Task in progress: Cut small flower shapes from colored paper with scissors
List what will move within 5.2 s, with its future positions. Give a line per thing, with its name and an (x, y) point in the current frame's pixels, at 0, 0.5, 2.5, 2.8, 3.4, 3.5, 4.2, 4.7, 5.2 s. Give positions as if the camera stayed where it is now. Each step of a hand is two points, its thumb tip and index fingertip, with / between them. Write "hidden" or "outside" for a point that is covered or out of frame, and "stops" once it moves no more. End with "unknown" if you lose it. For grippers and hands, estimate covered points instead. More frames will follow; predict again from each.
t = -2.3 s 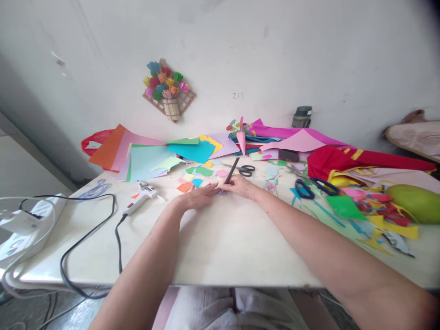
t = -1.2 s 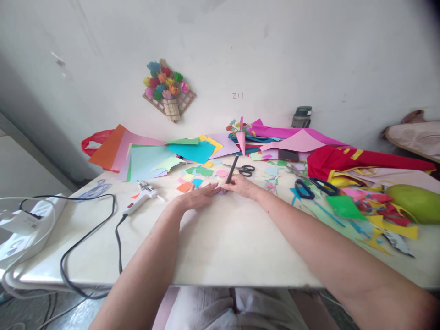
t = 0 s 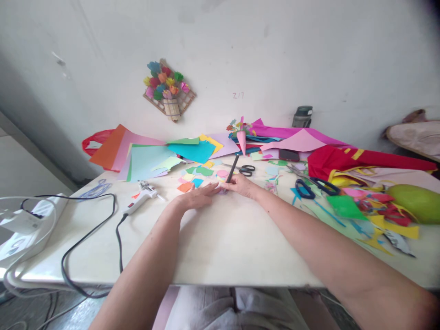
left hand: (208, 203)/(221, 185) (208, 203)/(221, 186) (208, 198)/(215, 179) (206, 196)/(214, 178) (210, 196)/(204, 182) (211, 198)/(204, 182) (216, 194)/(210, 180) stops

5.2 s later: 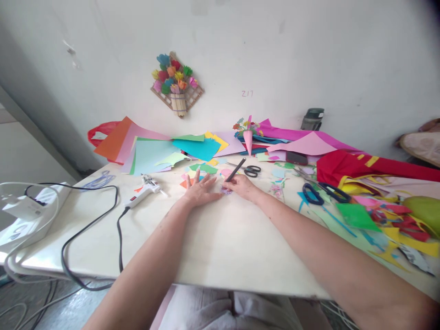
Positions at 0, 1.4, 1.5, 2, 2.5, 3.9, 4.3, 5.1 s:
left hand: (223, 194)/(216, 179) (222, 184)/(220, 168) (222, 186)/(220, 168) (219, 191)/(220, 169) (220, 192)/(220, 170) (223, 191)/(226, 174) (222, 189)/(227, 175) (224, 189)/(229, 177)

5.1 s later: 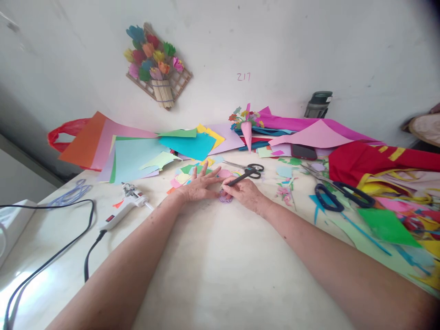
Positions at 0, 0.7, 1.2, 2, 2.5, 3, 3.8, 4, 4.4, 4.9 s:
black pen: (240, 178) (241, 175) (245, 173) (250, 170) (242, 173) (244, 171) (236, 166) stops
left hand: (223, 196)/(228, 180) (224, 200)/(226, 185) (224, 202)/(226, 185) (225, 201)/(224, 168) (219, 195)/(220, 185) (233, 215)/(226, 193) (234, 218)/(224, 194) stops
right hand: (223, 187)/(222, 189) (222, 186)/(221, 189) (223, 181)/(223, 184) (228, 176)/(228, 178) (225, 182)/(226, 183) (226, 180)/(226, 183) (221, 181)/(220, 181) (222, 181)/(220, 182) stops

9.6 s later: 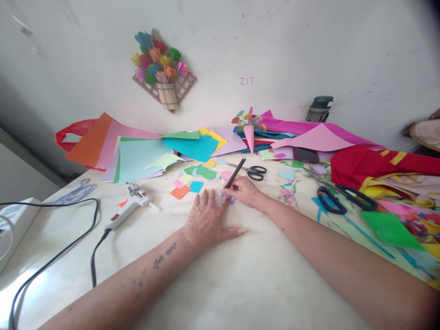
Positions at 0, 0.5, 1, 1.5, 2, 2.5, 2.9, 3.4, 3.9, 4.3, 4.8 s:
right hand: (220, 191)/(222, 192) (220, 190)/(221, 191) (222, 189)/(224, 191) (222, 188)/(225, 191) (222, 187)/(223, 189) (222, 183)/(223, 186) (222, 185)/(225, 188) (223, 185)/(223, 186) (222, 184)/(221, 179) (224, 185)/(222, 185) (219, 193)/(223, 194)

